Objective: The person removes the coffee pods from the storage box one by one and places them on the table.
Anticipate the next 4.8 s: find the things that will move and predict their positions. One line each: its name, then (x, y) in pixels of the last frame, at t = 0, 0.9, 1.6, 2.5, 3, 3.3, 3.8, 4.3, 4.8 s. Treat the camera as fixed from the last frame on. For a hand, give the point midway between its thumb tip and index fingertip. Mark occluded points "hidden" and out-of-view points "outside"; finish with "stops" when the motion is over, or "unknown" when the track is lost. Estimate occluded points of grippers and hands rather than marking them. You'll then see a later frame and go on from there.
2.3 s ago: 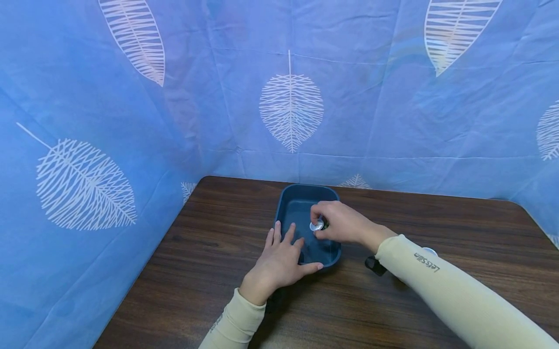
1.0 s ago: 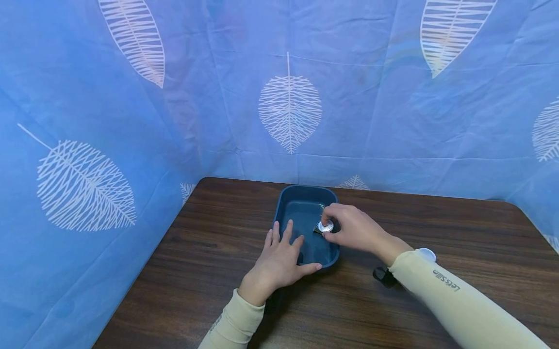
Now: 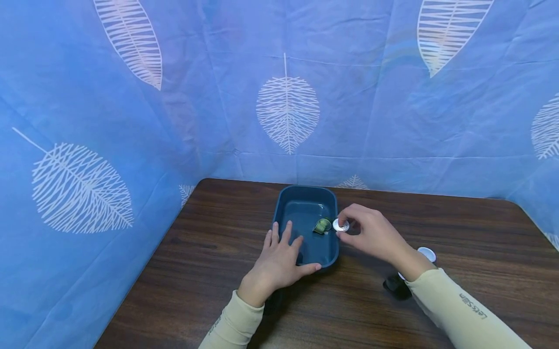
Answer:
green coffee pod with silver lid: (341, 226) (361, 236) (374, 241) (430, 235) (457, 246) (455, 255) (454, 257) (454, 260) (450, 263)
right hand: (345, 231) (366, 243) (376, 247) (431, 240) (459, 247) (460, 256) (460, 260) (459, 260) (464, 252)

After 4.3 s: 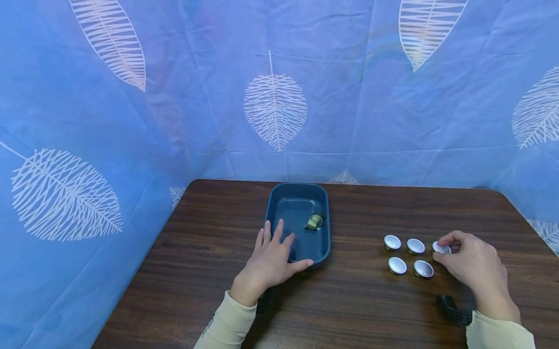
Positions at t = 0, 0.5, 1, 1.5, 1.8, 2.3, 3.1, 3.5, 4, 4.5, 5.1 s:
right hand: (446, 250) (450, 241) (400, 239) (354, 245) (340, 244) (326, 233) (305, 223) (308, 223) (313, 227) (311, 231) (307, 230)

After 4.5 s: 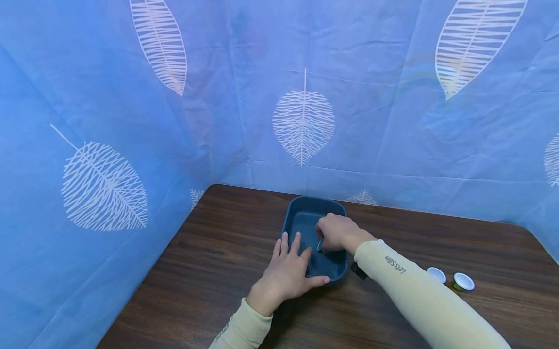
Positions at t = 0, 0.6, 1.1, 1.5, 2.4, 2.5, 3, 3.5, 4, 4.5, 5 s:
green coffee pod with silver lid: (321, 245) (322, 243) (322, 239) (321, 234) (323, 236) (324, 237) (329, 239) (344, 237) (366, 249) (375, 259) (384, 261)
right hand: (329, 246) (325, 244) (323, 241) (322, 235) (331, 238) (333, 240) (338, 243) (352, 241) (370, 256) (379, 264) (387, 267)

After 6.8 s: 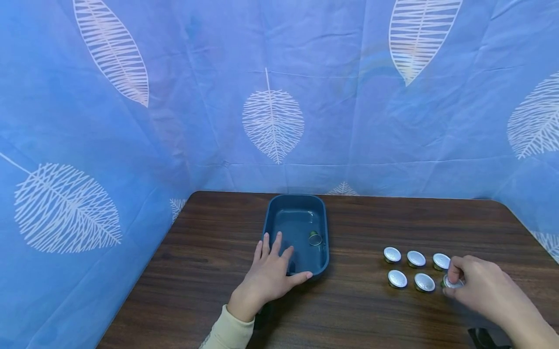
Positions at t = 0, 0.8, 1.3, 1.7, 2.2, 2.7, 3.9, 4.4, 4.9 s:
right hand: (454, 288) (456, 293) (457, 295) (458, 290) (408, 264) (358, 257) (320, 244) (311, 241) (306, 238)

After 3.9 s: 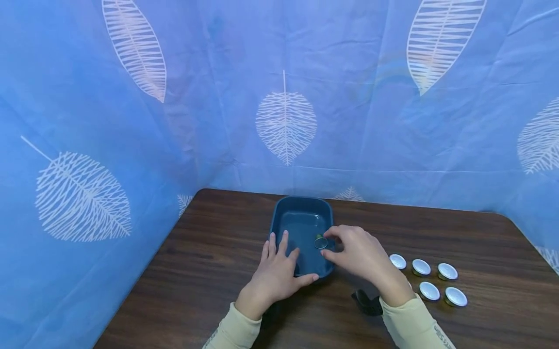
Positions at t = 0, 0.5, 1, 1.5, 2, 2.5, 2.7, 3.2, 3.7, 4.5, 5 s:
green coffee pod with silver lid: (321, 241) (321, 241) (318, 244) (316, 247) (313, 249) (311, 247) (311, 245) (311, 242) (312, 240) (336, 226) (375, 226)
right hand: (329, 246) (319, 244) (314, 240) (317, 239) (319, 243) (315, 245) (314, 243) (315, 239) (319, 244) (345, 227) (383, 228)

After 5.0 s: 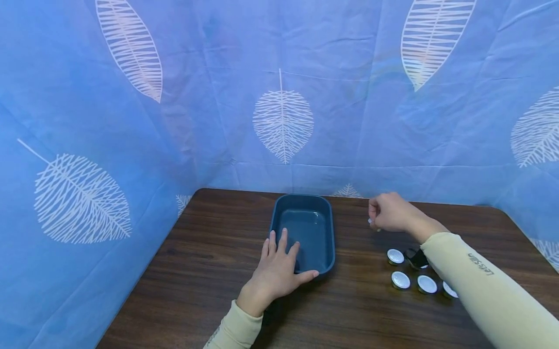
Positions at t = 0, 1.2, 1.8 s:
green coffee pod with silver lid: (372, 222) (404, 239) (403, 245)
right hand: (380, 223) (409, 239) (401, 230)

